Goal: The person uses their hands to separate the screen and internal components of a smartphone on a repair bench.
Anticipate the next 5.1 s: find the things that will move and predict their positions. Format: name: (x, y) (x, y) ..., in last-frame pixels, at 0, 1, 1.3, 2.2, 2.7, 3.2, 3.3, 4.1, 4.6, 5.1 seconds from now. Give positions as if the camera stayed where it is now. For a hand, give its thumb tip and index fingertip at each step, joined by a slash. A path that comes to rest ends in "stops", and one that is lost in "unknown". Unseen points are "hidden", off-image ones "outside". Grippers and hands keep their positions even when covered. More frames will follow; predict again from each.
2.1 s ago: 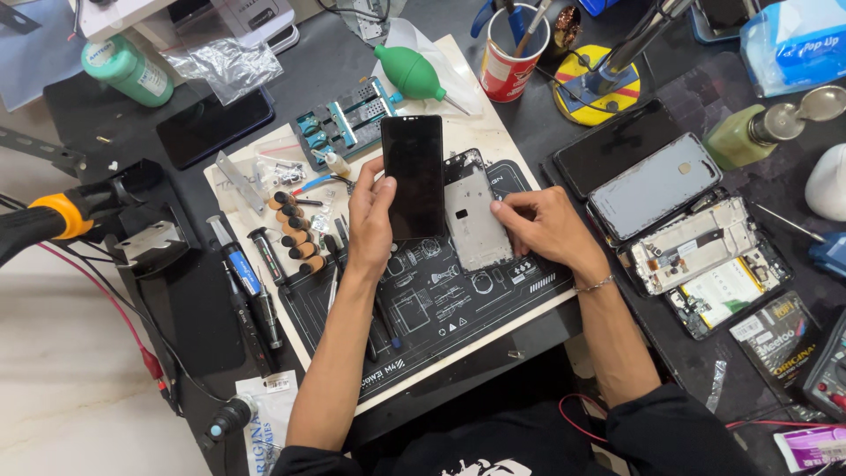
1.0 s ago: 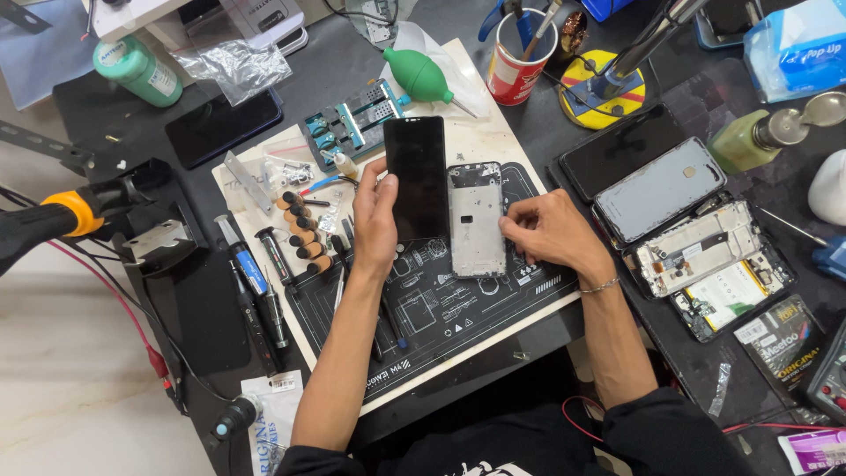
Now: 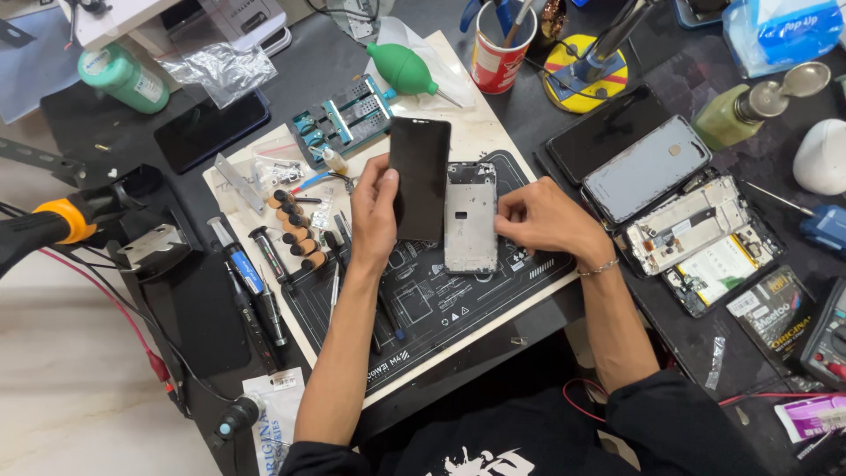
black phone screen panel: (419, 178) (464, 196) (514, 183) (696, 220) (729, 256) (728, 257) (722, 258) (720, 249) (716, 249) (741, 253)
silver phone midframe with copper strip: (471, 217) (497, 206) stops
left hand: (393, 172)/(407, 160) (438, 182)/(445, 167) (484, 182)/(487, 166) (678, 202)/(683, 188) (661, 204)/(655, 192) (652, 194)/(643, 194) (652, 192)/(643, 192) (659, 190)/(649, 190) (664, 190)/(658, 182) (682, 278)/(715, 251)
right hand: (499, 222)/(505, 230) (487, 200)/(480, 164) (541, 188)/(540, 146) (720, 237)/(738, 206) (760, 276)/(782, 252) (757, 277)/(786, 253) (752, 276)/(784, 252) (745, 268)/(775, 248) (743, 269)/(766, 248) (796, 256)/(817, 221)

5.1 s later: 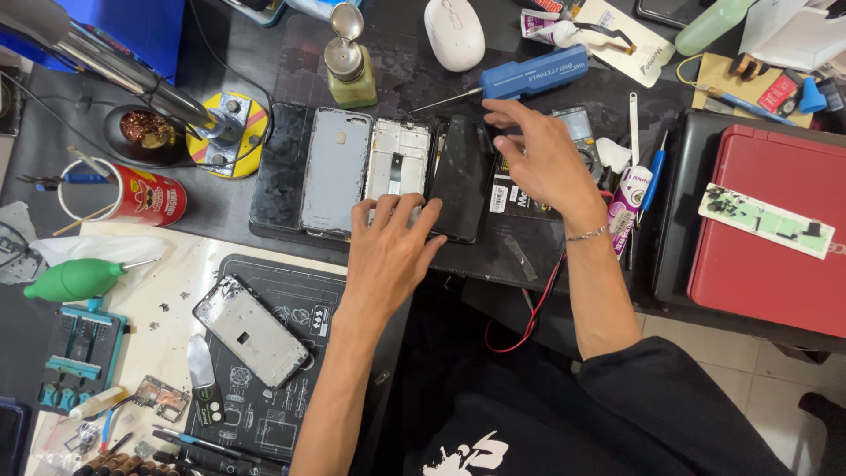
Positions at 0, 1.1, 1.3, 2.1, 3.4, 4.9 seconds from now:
silver phone midframe with copper strip: (251, 331) (251, 331) (251, 331) (251, 331) (242, 350) (277, 349)
blue electric screwdriver tool: (533, 74) (533, 74) (530, 75) (537, 71) (431, 139) (431, 139)
left hand: (440, 238)/(435, 203) (444, 229)/(436, 208) (444, 230)/(436, 209) (448, 235)/(440, 210) (235, 374)/(227, 370) (253, 361)/(254, 365)
right hand: (501, 140)/(488, 102) (498, 127)/(483, 98) (499, 128)/(485, 100) (496, 123)/(486, 89) (269, 337)/(258, 313) (266, 310)/(239, 309)

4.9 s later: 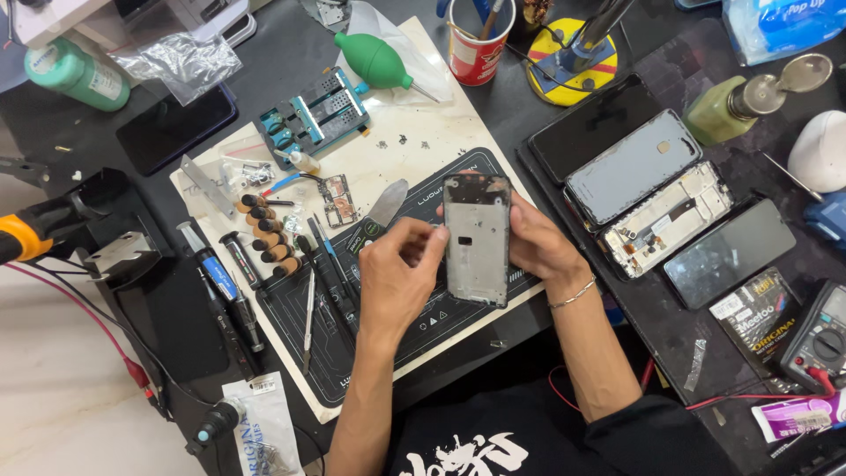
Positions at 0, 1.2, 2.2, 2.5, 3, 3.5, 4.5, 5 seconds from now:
silver phone midframe with copper strip: (477, 239) (485, 252) (463, 201) (447, 207) (446, 213) (451, 215) (450, 219) (447, 236)
left hand: (444, 229)/(435, 231) (459, 229)/(484, 193) (461, 256)/(455, 250) (423, 242)/(420, 235) (414, 235)/(412, 225) (422, 237)/(415, 226) (427, 241)/(421, 230) (428, 249)/(417, 242)
right hand: (516, 207)/(462, 180) (504, 211)/(472, 197) (479, 200)/(473, 158) (474, 201)/(474, 154) (480, 198)/(481, 157) (480, 206)/(485, 163) (474, 223)/(478, 177) (474, 232)/(476, 200)

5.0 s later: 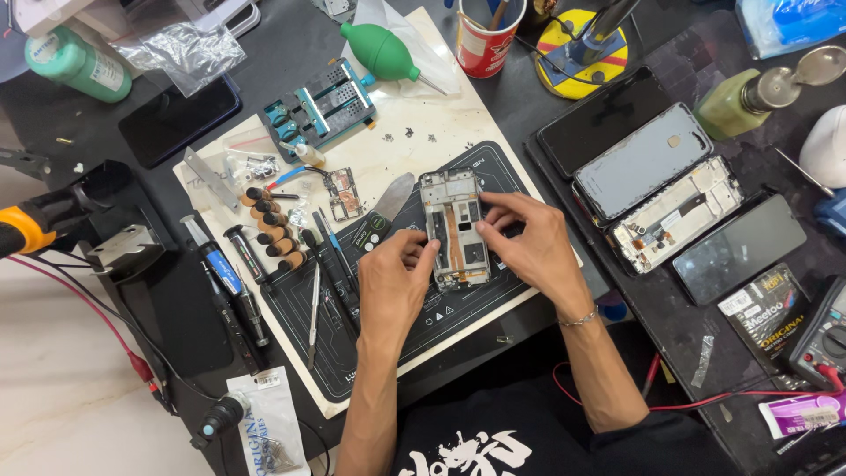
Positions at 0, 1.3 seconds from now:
silver phone midframe with copper strip: (455, 229) (445, 247)
left hand: (435, 242)/(424, 236) (348, 217)/(327, 220)
right hand: (481, 225)/(484, 194) (398, 201)/(383, 167)

